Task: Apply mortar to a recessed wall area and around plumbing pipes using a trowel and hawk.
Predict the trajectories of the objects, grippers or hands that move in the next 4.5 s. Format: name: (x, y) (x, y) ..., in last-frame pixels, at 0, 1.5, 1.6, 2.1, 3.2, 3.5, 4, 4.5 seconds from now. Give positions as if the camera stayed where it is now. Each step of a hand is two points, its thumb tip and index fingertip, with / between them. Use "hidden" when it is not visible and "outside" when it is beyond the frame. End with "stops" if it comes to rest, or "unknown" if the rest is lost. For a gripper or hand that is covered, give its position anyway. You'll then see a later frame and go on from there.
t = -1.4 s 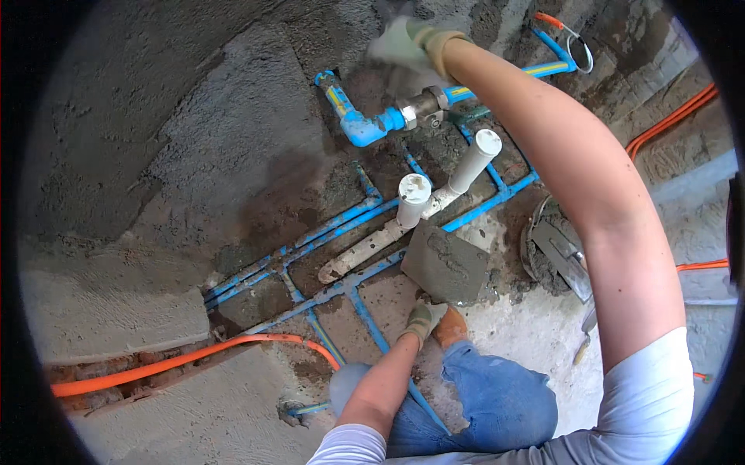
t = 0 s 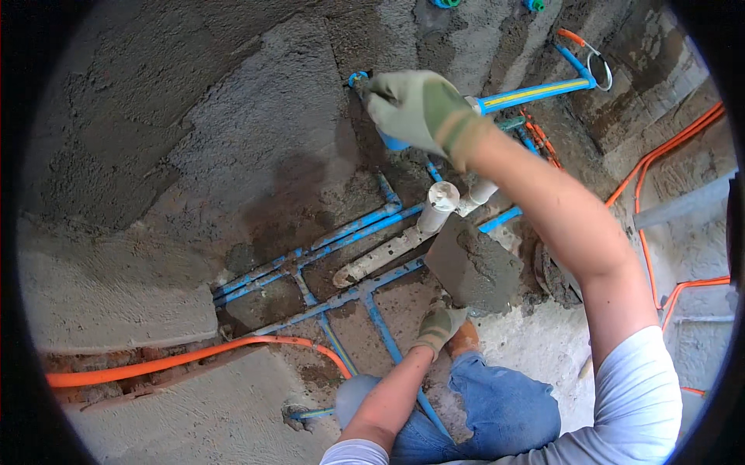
left hand: (457, 308)/(451, 299) (361, 139)/(348, 144) (361, 109)/(353, 123) (344, 98)/(346, 96) (379, 125)/(395, 124) (384, 120)/(405, 116) (377, 125)/(383, 119) (371, 128)/(392, 120)
right hand: (368, 108)/(377, 107) (478, 210)/(472, 203) (454, 168)/(449, 160) (429, 127)/(419, 122) (448, 129)/(436, 120) (443, 128)/(432, 117) (449, 124)/(439, 118) (458, 121)/(446, 114)

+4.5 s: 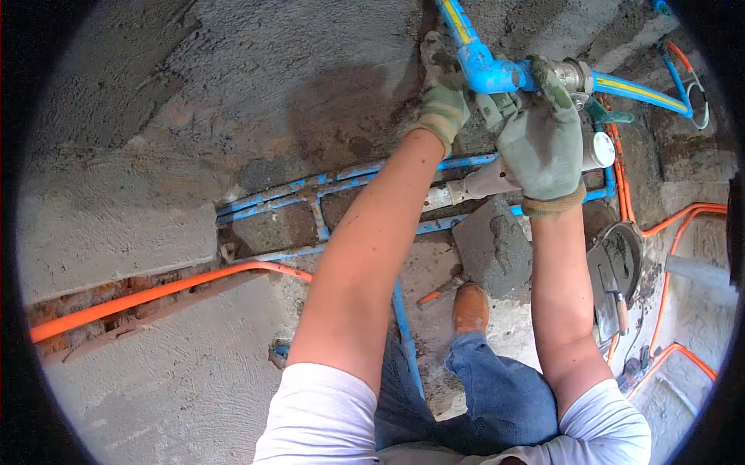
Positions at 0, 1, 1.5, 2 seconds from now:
left hand: (424, 56)/(452, 54) (418, 48)/(434, 47) (428, 65)/(431, 52) (424, 96)/(445, 97)
right hand: (547, 81)/(534, 66) (532, 80)/(520, 67) (535, 87)/(522, 72) (516, 81)/(523, 37)

